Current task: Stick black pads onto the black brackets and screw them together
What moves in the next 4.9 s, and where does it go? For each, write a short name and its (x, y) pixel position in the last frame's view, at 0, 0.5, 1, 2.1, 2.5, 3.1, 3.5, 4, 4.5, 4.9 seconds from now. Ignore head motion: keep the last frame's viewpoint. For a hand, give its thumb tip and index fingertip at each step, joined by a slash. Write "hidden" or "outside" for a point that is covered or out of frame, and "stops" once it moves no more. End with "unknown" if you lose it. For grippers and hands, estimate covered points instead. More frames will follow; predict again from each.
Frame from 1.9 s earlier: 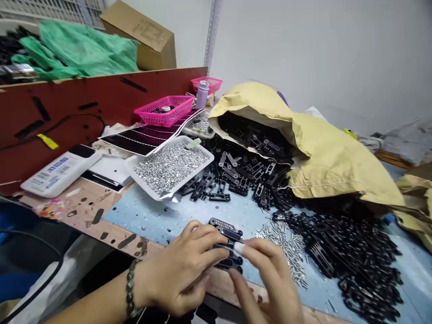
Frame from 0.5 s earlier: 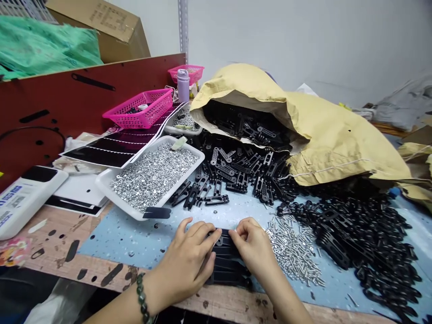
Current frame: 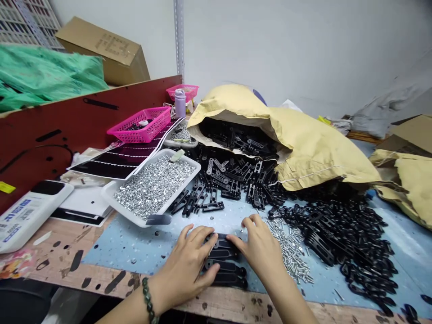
bunch of black brackets: (224, 261) (220, 259) (223, 254) (211, 271) (207, 269) (214, 263) (215, 261) (210, 259) stops
black adhesive pad: hidden hidden (193, 252) (189, 269) (190, 283) (180, 266) (205, 225) outside outside (184, 323)
left hand: (211, 265)/(223, 234) (208, 274)/(224, 235) (224, 276)/(225, 240) (202, 284)/(218, 262) (202, 283)/(223, 273) (214, 269)/(216, 280) (205, 239)/(209, 226) (195, 319)/(211, 284) outside/(214, 290) outside/(217, 283)
right hand: (232, 234)/(240, 229) (219, 273)/(219, 243) (262, 272)/(257, 244) (219, 257)/(214, 232) (209, 284)/(212, 260) (227, 279)/(229, 265) (228, 292)/(232, 278) (225, 269)/(233, 254) (224, 265)/(228, 251) (223, 265)/(228, 253)

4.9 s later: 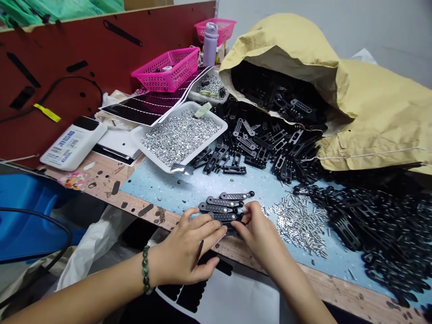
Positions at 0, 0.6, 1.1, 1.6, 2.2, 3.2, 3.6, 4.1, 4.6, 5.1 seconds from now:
black adhesive pad: (200, 251) (157, 231) (187, 243) (193, 245) hidden hidden hidden hidden hidden hidden
black adhesive pad: (182, 168) (182, 168) (182, 168) (182, 168) (182, 168) (182, 168) (182, 168) (182, 167) (225, 197) (221, 203)
left hand: (214, 256)/(231, 231) (188, 229)/(194, 196) (200, 240)/(214, 222) (207, 244)/(219, 221) (201, 233)/(208, 215) (202, 229)/(212, 209) (188, 217)/(200, 199) (179, 169)/(189, 164) (197, 205)/(207, 200) (204, 224)/(214, 213)
right hand: (238, 220)/(243, 211) (232, 214)/(229, 209) (228, 211)/(227, 203) (223, 217)/(224, 200) (221, 202)/(227, 199) (218, 203)/(224, 202) (215, 193)/(222, 185) (186, 178)/(183, 165) (236, 196)/(236, 198) (230, 199)/(227, 203)

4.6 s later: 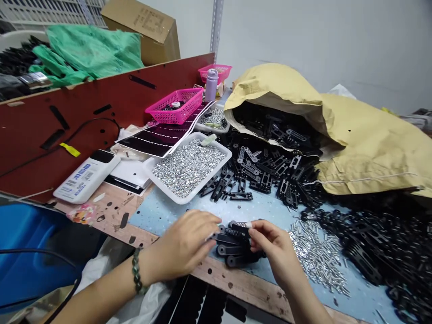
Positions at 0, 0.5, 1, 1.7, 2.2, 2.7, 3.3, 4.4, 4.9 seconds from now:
black adhesive pad: (238, 228) (233, 234) (239, 230) (249, 223) (244, 223) hidden hidden hidden hidden
black perforated bracket: hidden hidden hidden hidden hidden hidden hidden (246, 201) (268, 241)
left hand: (212, 239)/(221, 232) (218, 259)/(227, 245) (225, 233)/(236, 225) (232, 248)/(241, 226) (233, 249)/(243, 224) (237, 272)/(239, 217) (233, 254)/(242, 224) unknown
right hand: (250, 227)/(248, 228) (241, 229)/(238, 232) (242, 233)/(240, 219) (258, 217)/(257, 219) (252, 218)/(250, 222) (254, 220)/(259, 210) (241, 253)/(246, 229) (250, 206)/(244, 196) (310, 210)/(311, 206)

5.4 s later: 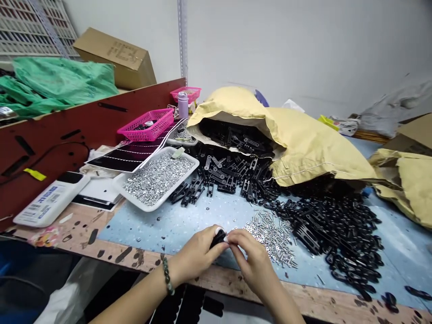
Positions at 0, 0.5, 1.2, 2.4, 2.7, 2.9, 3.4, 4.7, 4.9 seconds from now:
black perforated bracket: (217, 238) (216, 216) (231, 225) (228, 229) stops
black perforated bracket: hidden hidden hidden (232, 200) (238, 203) (241, 208) (239, 220) (234, 224) (234, 224)
small black ball-end link: (225, 237) (226, 212) (239, 231) (239, 240) stops
small black ball-end link: hidden hidden (253, 199) (244, 204) (247, 205) (251, 211) (248, 226) (243, 233) (243, 233)
small black ball-end link: hidden hidden hidden hidden hidden hidden hidden (265, 211) (264, 202)
left hand: (227, 242)/(225, 242) (224, 220)/(221, 225) (233, 226)/(239, 227) (237, 204)/(235, 207) (244, 210)/(239, 209) (242, 211)/(236, 214) (240, 221)/(245, 220) (246, 208)/(248, 204) (249, 204)/(247, 206)
right hand: (234, 244)/(226, 246) (236, 230)/(235, 229) (248, 202)/(249, 198) (248, 208)/(245, 204) (251, 208)/(244, 205) (251, 213)/(249, 208) (248, 228)/(247, 220) (264, 211)/(261, 207) (267, 202)/(267, 195)

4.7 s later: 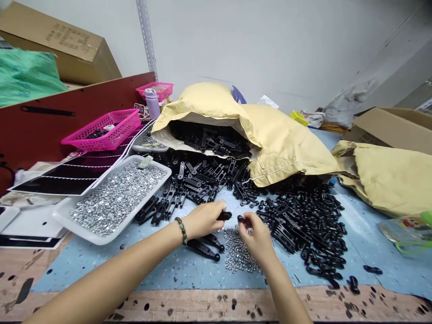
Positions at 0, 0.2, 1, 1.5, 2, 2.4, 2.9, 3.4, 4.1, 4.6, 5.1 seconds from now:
black perforated bracket: (223, 216) (220, 213) (207, 207) (217, 225) (213, 226) (213, 226) (212, 223) (211, 228) (206, 233) (198, 242) (198, 242)
black perforated bracket: hidden hidden hidden hidden hidden hidden hidden hidden hidden (214, 199) (207, 207)
small black ball-end link: (242, 220) (238, 214) (218, 208) (224, 232) (221, 233) (223, 234) (222, 231) (221, 236) (218, 243) (212, 254) (212, 254)
left hand: (223, 220)/(225, 215) (225, 217)/(223, 219) (215, 212)/(212, 214) (218, 227)/(223, 227) (216, 226)/(221, 226) (217, 225)/(223, 226) (217, 223)/(224, 225) (216, 225)/(222, 227) (209, 232)/(216, 234) (214, 204)/(215, 197) (210, 211)/(212, 209)
right hand: (241, 221)/(238, 216) (242, 215)/(242, 205) (225, 226)/(222, 223) (228, 237)/(223, 234) (227, 236)/(221, 232) (227, 238)/(223, 235) (227, 237)/(224, 234) (225, 239)/(221, 236) (222, 223)/(220, 221) (219, 208)/(223, 197) (238, 193)/(236, 194)

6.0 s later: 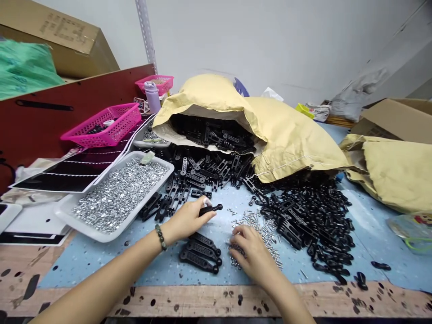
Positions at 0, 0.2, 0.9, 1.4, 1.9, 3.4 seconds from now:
black perforated bracket: (207, 211) (210, 214) (214, 235) (207, 236) stops
black perforated bracket: (201, 193) (201, 193) (201, 193) (201, 193) (210, 201) (213, 230)
small black ball-end link: (219, 207) (223, 213) (223, 240) (219, 244) stops
small black ball-end link: hidden hidden hidden hidden (236, 181) (220, 238)
left hand: (215, 212)/(211, 214) (215, 216)/(216, 217) (219, 231)/(224, 233) (201, 202)/(198, 191) (212, 205)/(214, 204) (214, 225)/(218, 227)
right hand: (230, 242)/(229, 237) (224, 235)/(228, 229) (229, 243)/(224, 242) (254, 192)/(253, 188) (237, 186)/(236, 185) (254, 220)/(251, 214)

